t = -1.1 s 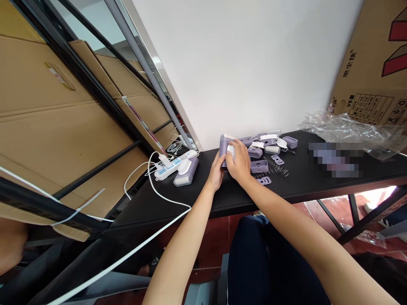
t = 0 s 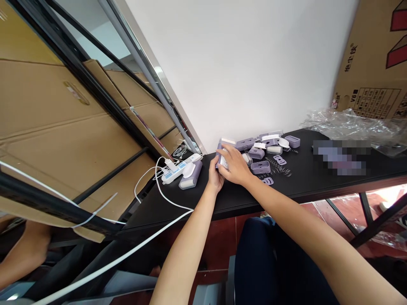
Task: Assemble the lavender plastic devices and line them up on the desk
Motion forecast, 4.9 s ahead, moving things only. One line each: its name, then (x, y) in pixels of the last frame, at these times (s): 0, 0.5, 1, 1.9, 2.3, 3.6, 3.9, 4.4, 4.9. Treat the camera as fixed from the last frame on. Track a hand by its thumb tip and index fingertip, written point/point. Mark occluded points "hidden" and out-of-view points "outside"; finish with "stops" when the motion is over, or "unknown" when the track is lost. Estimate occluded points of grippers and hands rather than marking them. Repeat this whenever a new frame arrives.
right hand: (220, 165)/(217, 151) (219, 175)/(220, 147) (221, 172)/(228, 141) (222, 173)/(227, 143) (223, 172)/(228, 144) (223, 169)/(227, 147) (224, 171)/(226, 147) (223, 169)/(228, 147) (223, 173)/(228, 141)

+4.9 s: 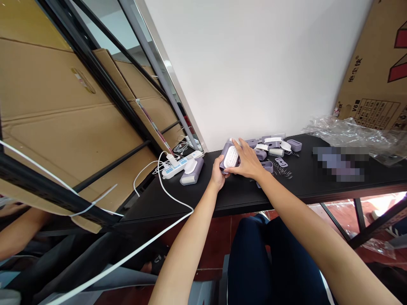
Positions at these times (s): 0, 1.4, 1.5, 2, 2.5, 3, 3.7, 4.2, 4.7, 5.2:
lavender plastic device body: (230, 155) (212, 163) (212, 162) (215, 161) (217, 163) (211, 160) stops
white oval plastic piece: (231, 158) (208, 156) (208, 155) (212, 156) stops
small flat lavender plate: hidden (225, 170) (225, 170) (227, 167) (228, 163) (229, 160) (225, 158) (222, 160) (216, 153) (218, 150)
metal coil spring: hidden hidden hidden hidden hidden hidden hidden (238, 141) (230, 149) (233, 153)
left hand: (223, 155)/(228, 159) (202, 159)/(212, 158) (202, 159)/(212, 158) (208, 159)/(215, 160) (213, 163)/(206, 159) (224, 159)/(225, 156) (227, 157)/(224, 157) (228, 160)/(226, 158) (220, 156)/(220, 156) (221, 157)/(223, 154)
right hand: (225, 170)/(232, 140) (229, 169)/(228, 167) (227, 174)/(227, 171) (221, 189)/(222, 183) (224, 184)/(222, 183) (232, 159)/(229, 157) (251, 155)/(251, 154) (249, 145)/(244, 144) (242, 148)/(238, 148) (244, 150)/(238, 150)

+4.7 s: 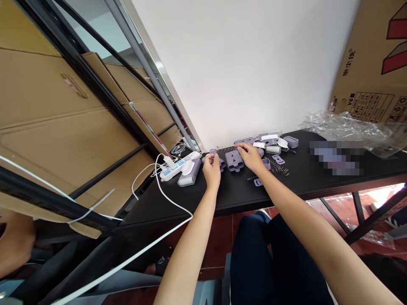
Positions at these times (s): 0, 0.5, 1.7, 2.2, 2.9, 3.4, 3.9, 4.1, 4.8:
small flat lavender plate: (213, 153) (215, 150) (222, 150) (224, 151) (227, 151) (218, 149) (224, 156) (227, 155) (228, 154)
metal coil spring: (226, 148) (229, 153) (229, 156) (230, 157) (230, 155) (228, 156) (229, 156) (231, 156) (232, 155)
left hand: (217, 155)/(217, 156) (218, 156)/(220, 154) (225, 158)/(226, 156) (226, 158)/(228, 157) (226, 161)/(230, 158) (225, 158)/(226, 156) (227, 159)/(222, 153) (227, 159)/(227, 153) (229, 160)/(228, 153)
right hand: (239, 147)/(234, 147) (240, 149)/(235, 149) (230, 159)/(231, 152) (230, 160)/(231, 152) (228, 159)/(231, 154) stops

